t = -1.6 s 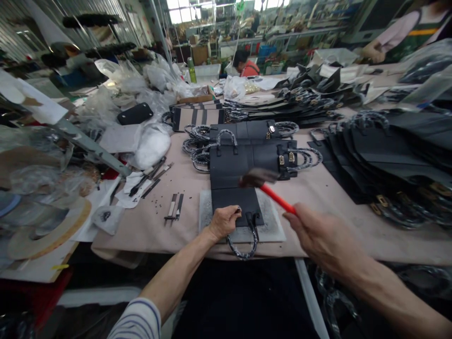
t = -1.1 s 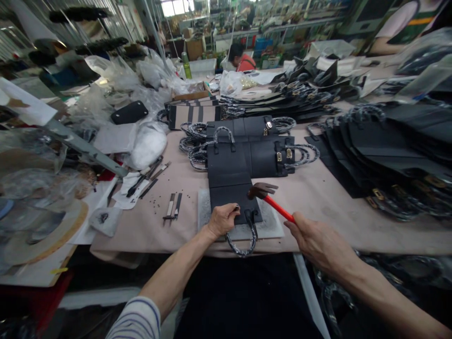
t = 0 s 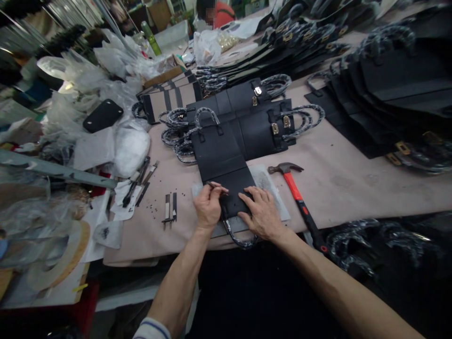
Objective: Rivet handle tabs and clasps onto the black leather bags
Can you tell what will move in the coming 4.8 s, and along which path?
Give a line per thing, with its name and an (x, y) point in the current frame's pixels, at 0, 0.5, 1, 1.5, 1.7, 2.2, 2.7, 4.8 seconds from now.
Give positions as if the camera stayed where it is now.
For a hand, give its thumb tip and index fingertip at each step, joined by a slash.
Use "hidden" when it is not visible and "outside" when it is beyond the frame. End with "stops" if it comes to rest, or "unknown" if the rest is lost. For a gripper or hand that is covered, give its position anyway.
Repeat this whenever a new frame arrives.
black leather bag panel with handles: (224, 170) (226, 173) (223, 182) (259, 175) (265, 177) (246, 195) (230, 194) hidden
thin round metal punch: (218, 187) (186, 188) (191, 187) (189, 194) stops
left hand: (223, 191)/(225, 192) (190, 191)/(190, 191) (192, 188)/(197, 187) (240, 207)/(235, 200) (250, 216)/(246, 208) (231, 204)/(238, 204) (213, 199)/(214, 195) (205, 164)/(198, 161)
right hand: (241, 212)/(239, 195) (258, 220)/(258, 201) (265, 234)/(264, 218) (281, 258)/(272, 243) (282, 264)/(274, 249) (291, 253)/(278, 243) (291, 243)/(294, 234) (269, 198)/(267, 185)

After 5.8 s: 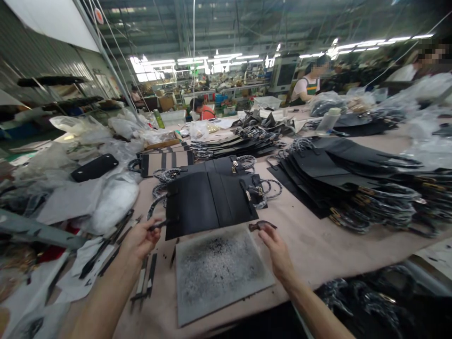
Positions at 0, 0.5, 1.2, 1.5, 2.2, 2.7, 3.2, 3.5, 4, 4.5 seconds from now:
black leather bag panel with handles: (216, 226) (210, 260) (227, 221) (208, 229) (212, 223) stops
right hand: (261, 232)/(259, 227) (260, 216)/(265, 210) (293, 200)/(295, 194) (245, 300)/(248, 292) (270, 200)/(271, 203) (240, 260)/(240, 240) (233, 276)/(234, 256) stops

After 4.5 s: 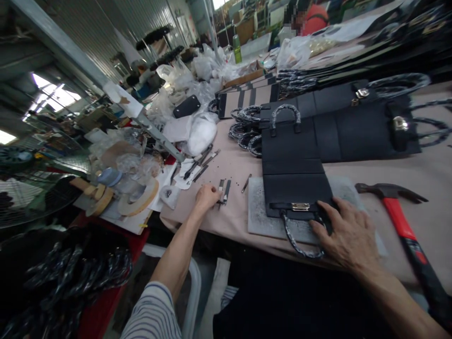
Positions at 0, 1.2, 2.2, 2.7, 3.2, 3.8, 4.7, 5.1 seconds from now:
red-handled claw hammer: (408, 240) (408, 240) (408, 240) (408, 240) (408, 240) (404, 235) (346, 209) (364, 227)
flat metal punch with crosspiece: (220, 189) (259, 193) (256, 193) (258, 193) (262, 195) (275, 195) stops
left hand: (219, 193)/(216, 194) (268, 198)/(266, 195) (269, 199)/(267, 195) (271, 199)/(270, 196) (273, 200)/(274, 198) (278, 202)/(282, 200) stops
right hand: (313, 218)/(319, 202) (315, 218)/(319, 201) (314, 217)/(320, 200) (314, 217)/(320, 200) (314, 219)/(320, 200) (377, 224)/(392, 213) (363, 213)/(380, 227) (365, 229)/(389, 244)

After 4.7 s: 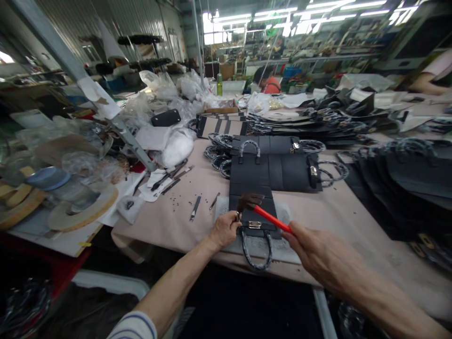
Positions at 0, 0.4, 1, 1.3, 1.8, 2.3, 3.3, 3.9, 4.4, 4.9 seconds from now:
red-handled claw hammer: (284, 228) (294, 242) (328, 240) (338, 255) stops
flat metal punch with crosspiece: (238, 217) (239, 217) (236, 214) (236, 214) (226, 213) (222, 203) (259, 210) (262, 213) (260, 211) (259, 210)
left hand: (238, 223)/(242, 220) (239, 223)/(242, 221) (240, 221)/(242, 217) (241, 221)/(243, 217) (237, 219)/(238, 217) (233, 210)/(233, 211) (272, 217)/(270, 214) stops
right hand: (291, 231)/(300, 241) (293, 243)/(305, 253) (306, 234)/(308, 227) (267, 228)/(271, 216) (268, 229)/(272, 218) (267, 230)/(272, 218) (288, 241)/(277, 233) stops

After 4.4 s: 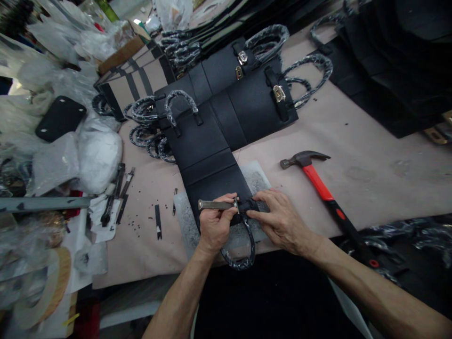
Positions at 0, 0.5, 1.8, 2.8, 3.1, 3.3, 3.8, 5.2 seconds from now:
red-handled claw hammer: (329, 199) (329, 199) (329, 199) (329, 199) (329, 199) (329, 199) (322, 202) (328, 220)
flat metal punch with crosspiece: (217, 204) (216, 203) (223, 212) (230, 212) (236, 207) (234, 208) (237, 203) (248, 199)
left hand: (234, 207)/(235, 203) (234, 205)/(234, 201) (241, 209)/(239, 204) (244, 209)/(244, 206) (245, 208)/(247, 205) (245, 209)/(246, 205) (244, 209)/(247, 205) (246, 210)/(252, 210)
right hand: (264, 219)/(246, 215) (265, 219)/(247, 214) (263, 219)/(248, 215) (265, 220)/(250, 215) (265, 219)/(250, 214) (271, 216)/(258, 211) (318, 211)/(322, 208) (366, 264)/(377, 271)

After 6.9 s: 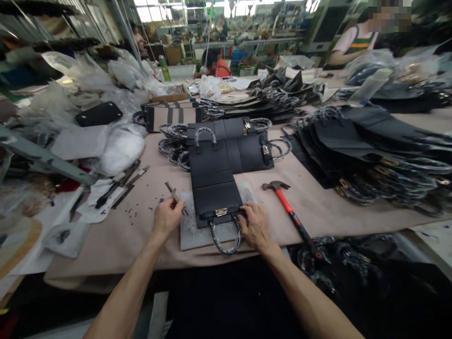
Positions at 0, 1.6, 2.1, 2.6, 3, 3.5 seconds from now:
flat metal punch with crosspiece: (175, 197) hidden hidden (152, 203) stops

